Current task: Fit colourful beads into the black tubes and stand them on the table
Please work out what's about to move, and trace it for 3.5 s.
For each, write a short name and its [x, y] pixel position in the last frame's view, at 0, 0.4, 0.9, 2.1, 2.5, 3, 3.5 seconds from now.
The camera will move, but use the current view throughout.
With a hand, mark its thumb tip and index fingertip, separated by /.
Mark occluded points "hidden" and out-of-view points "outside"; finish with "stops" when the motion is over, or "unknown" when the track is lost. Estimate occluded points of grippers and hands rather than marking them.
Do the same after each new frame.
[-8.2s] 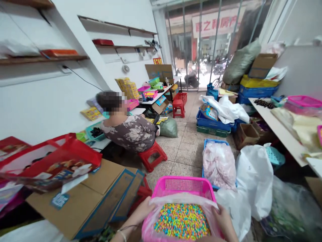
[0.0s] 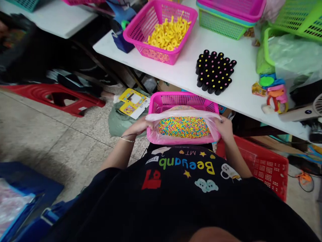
small pink scoop cap: hidden hidden hidden [205, 117] [205, 121] [206, 127] hidden
black tube with yellow tip: hidden hidden hidden [199, 82] [199, 82] [199, 82] [190, 91]
left hand: [154, 125]/[157, 122] [152, 89]/[151, 74] [178, 53]/[177, 49] unknown
right hand: [214, 118]/[212, 116] [213, 118]/[214, 113] [197, 125]/[194, 125] [201, 121]/[203, 119] [202, 124]/[203, 122] [204, 129]/[203, 128] [204, 127]/[199, 129]

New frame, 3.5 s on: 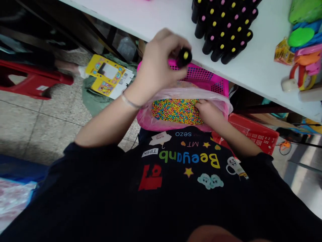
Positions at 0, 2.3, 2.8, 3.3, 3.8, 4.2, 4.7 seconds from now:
black tube with yellow tip: [184, 58] [177, 24] stops
black tube with pink tip: hidden [210, 42] [181, 110] [182, 112] [181, 109] [161, 25] [166, 22]
left hand: [183, 69]/[190, 53] [208, 56]/[213, 39] [183, 113]/[187, 107] [184, 115]/[188, 110] [182, 113]/[187, 105] [173, 41]/outside [216, 69]/[220, 41]
right hand: [202, 109]/[196, 113] [198, 111]/[190, 113] [195, 113]/[188, 108] [192, 110]/[182, 110] [200, 112]/[189, 113] [206, 110]/[199, 113] [198, 112]/[192, 115]

